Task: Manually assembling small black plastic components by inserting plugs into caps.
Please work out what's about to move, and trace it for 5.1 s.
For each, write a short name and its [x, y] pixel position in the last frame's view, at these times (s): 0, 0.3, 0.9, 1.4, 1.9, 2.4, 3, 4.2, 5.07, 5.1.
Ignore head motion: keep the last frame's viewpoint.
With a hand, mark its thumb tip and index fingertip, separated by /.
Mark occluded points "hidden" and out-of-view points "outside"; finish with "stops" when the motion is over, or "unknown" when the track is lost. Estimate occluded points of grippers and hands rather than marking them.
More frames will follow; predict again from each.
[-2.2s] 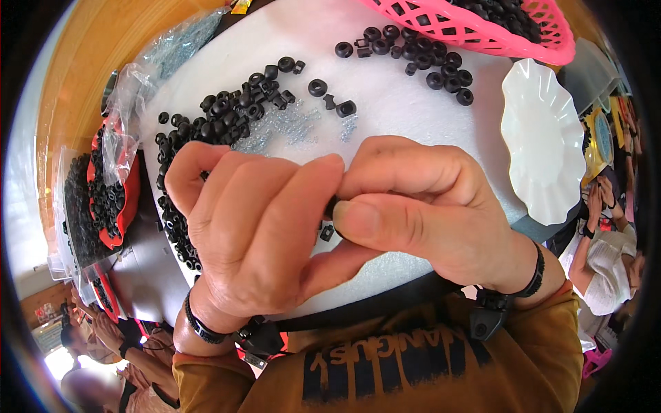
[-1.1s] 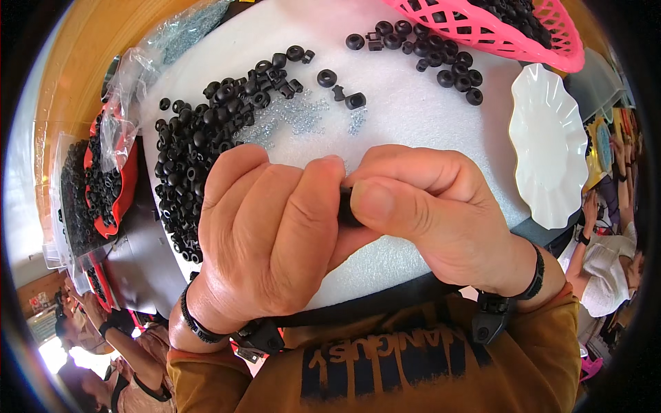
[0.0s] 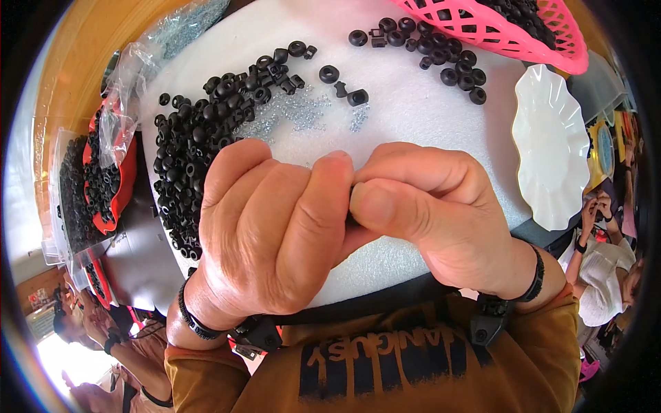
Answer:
black plastic cap with plug: [350, 215] [349, 206] [347, 201] [343, 221] [339, 248] [337, 223] [338, 207] hidden hidden hidden
round black plastic cap: [357, 97] [357, 97] [357, 97] [357, 97] [357, 97] [357, 97] [357, 97] [357, 97] [380, 74] [380, 73]
left hand: [359, 202]/[326, 160] [352, 197]/[329, 160] [329, 225]/[307, 162] [348, 243]/[324, 172] [356, 285]/[304, 225] [357, 277]/[298, 199] [363, 207]/[318, 168] [316, 148]/[325, 134] [338, 105]/[348, 83] [340, 105]/[349, 83]
right hand: [383, 199]/[346, 212] [388, 192]/[337, 203] [397, 171]/[357, 222] [381, 194]/[356, 242] [353, 230]/[340, 260] [366, 214]/[342, 239] [390, 185]/[352, 221] [337, 372]/[360, 354] [405, 250]/[404, 270] [407, 239]/[405, 265]

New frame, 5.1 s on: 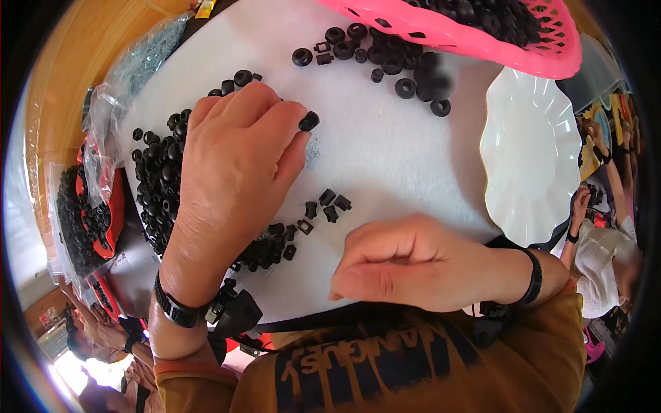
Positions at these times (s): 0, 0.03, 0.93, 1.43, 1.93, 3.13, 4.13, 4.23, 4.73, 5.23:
round black plastic cap: [309, 121] [309, 119] [341, 225] [359, 242] [373, 231] [368, 273] [378, 261] [380, 268] [391, 270] [390, 259]
small black plastic plug: [343, 203] [343, 203] [343, 203] [343, 203] [343, 203] [343, 203] hidden hidden [321, 229] [334, 238]
small metal spring: hidden hidden hidden hidden hidden hidden [377, 248] [377, 252] [377, 247] [370, 234]
left hand: [290, 136]/[295, 114] [291, 136]/[297, 114] [330, 244]/[319, 217] [262, 192]/[260, 174] [298, 131]/[299, 124] [331, 267]/[327, 231] [330, 221]/[339, 199] [333, 224]/[344, 202] [321, 236]/[306, 215] [327, 245]/[336, 204]
right hand: [348, 286]/[357, 295] [349, 277]/[357, 292] [377, 241]/[344, 194] [378, 271]/[362, 228] [387, 246]/[364, 212] [384, 269]/[356, 227] [403, 263]/[377, 228] [405, 268]/[379, 229] [406, 264]/[377, 229] [400, 252]/[371, 213]

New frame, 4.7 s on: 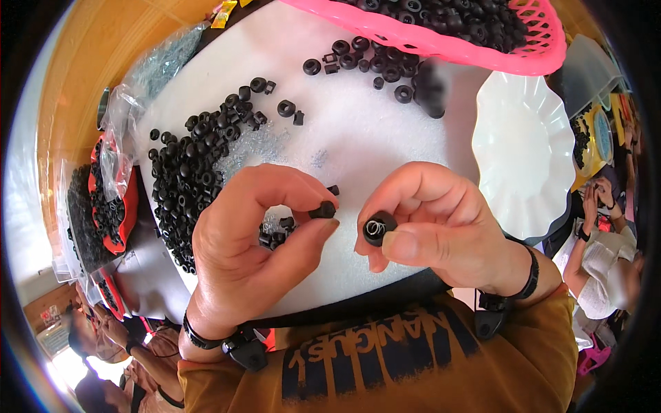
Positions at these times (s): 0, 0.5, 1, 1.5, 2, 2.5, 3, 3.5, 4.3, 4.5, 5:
small black plastic plug: [323, 211] [332, 214] [358, 226] [350, 222] [355, 228] [351, 220] [358, 222] [361, 240] [358, 230] [359, 234] [369, 232]
small metal spring: [374, 228] [367, 217] [365, 219] [363, 220] hidden hidden hidden hidden hidden hidden hidden
left hand: [324, 223]/[310, 201] [329, 225]/[337, 191] [337, 231]/[356, 196] [334, 233]/[338, 204] [335, 235]/[350, 211] [339, 238]/[340, 205] [323, 230]/[344, 193] [325, 235]/[349, 209] [332, 226]/[346, 212] [336, 228]/[347, 213] [336, 237]/[359, 216]
right hand: [399, 242]/[374, 214] [394, 231]/[369, 199] [385, 241]/[372, 204] [384, 240]/[371, 206] [383, 240]/[368, 218] [381, 241]/[374, 218] [386, 230]/[374, 219] [377, 263]/[373, 229] [375, 253]/[381, 222] [379, 256]/[379, 225] [384, 260]/[387, 226]

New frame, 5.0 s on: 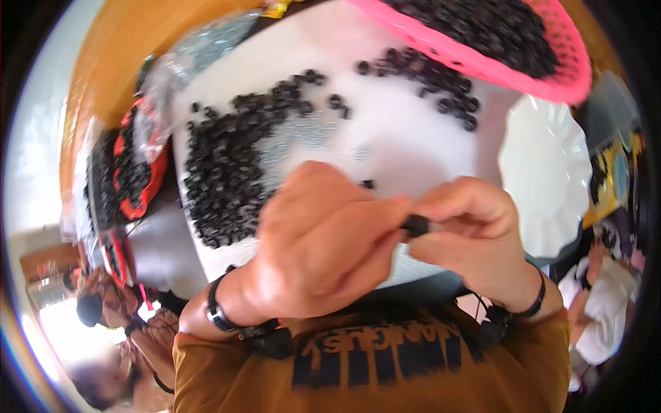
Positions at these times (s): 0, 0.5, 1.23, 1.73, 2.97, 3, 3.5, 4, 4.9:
round black plastic cap: [416, 225] [417, 215] [421, 210] [414, 212] hidden hidden [401, 217] [397, 218] [390, 227]
left hand: [372, 224]/[401, 204] [398, 219]/[396, 213] [383, 215]/[399, 188] [394, 205]/[399, 178] [399, 201]/[396, 180] [401, 198]/[398, 178] [384, 215]/[389, 186] [374, 206]/[393, 188] [406, 244]/[360, 209]
right hand: [415, 250]/[422, 219] [440, 212]/[428, 201] [434, 206]/[429, 199] [434, 206]/[426, 202] [433, 201]/[422, 203] [435, 198]/[423, 203] [426, 205]/[404, 203] [414, 214]/[391, 205] [416, 220]/[386, 228]

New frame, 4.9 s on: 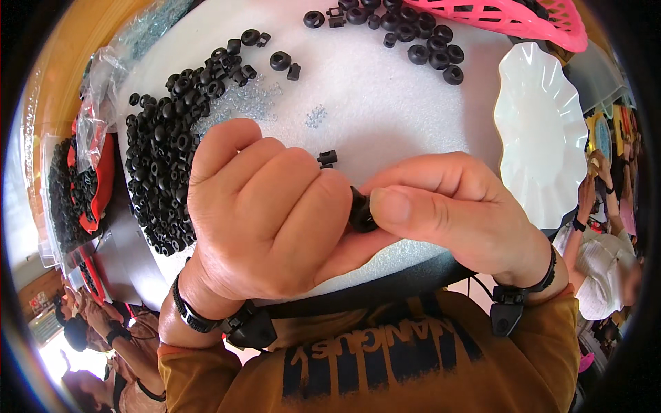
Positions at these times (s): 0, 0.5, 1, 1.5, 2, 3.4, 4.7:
round black plastic cap: [362, 213] [364, 215] [362, 219] [365, 213] [371, 218] [367, 227] outside
left hand: [386, 232]/[318, 191] [393, 247]/[316, 195] [393, 252]/[330, 183] [397, 259]/[341, 191] [396, 245]/[337, 197] [388, 254]/[323, 204] outside
right hand: [400, 203]/[355, 216] [402, 202]/[355, 228] [407, 202]/[359, 228] [396, 195]/[358, 217] [397, 203]/[360, 223] [387, 200]/[352, 224] [387, 176]/[370, 245]

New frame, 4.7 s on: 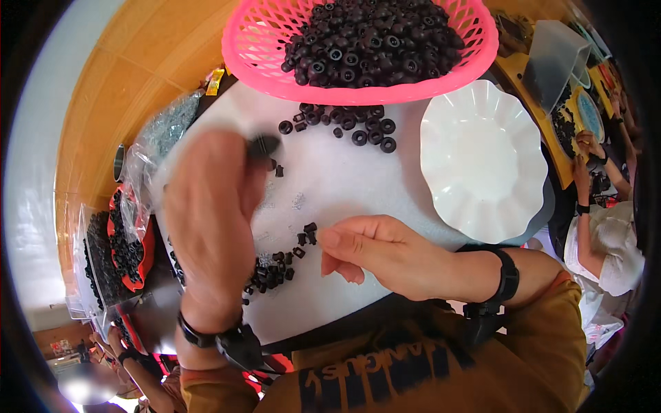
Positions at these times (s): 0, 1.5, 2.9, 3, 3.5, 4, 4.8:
round black plastic cap: [271, 164] [261, 159] [333, 229] [330, 228] [329, 228] [326, 218] [336, 205]
small metal spring: hidden hidden hidden hidden [295, 202] [291, 208] [318, 197]
left hand: [239, 140]/[241, 139] [261, 166]/[258, 153] [276, 204]/[276, 196] [283, 204]/[284, 196] [287, 214]/[286, 202] [283, 221]/[279, 200] [308, 203]/[315, 190]
right hand: [326, 232]/[334, 276] [316, 296]/[342, 305] [342, 221]/[330, 225] [341, 221]/[330, 223] [338, 221]/[326, 218] [334, 206]/[317, 210] [350, 191]/[326, 194]

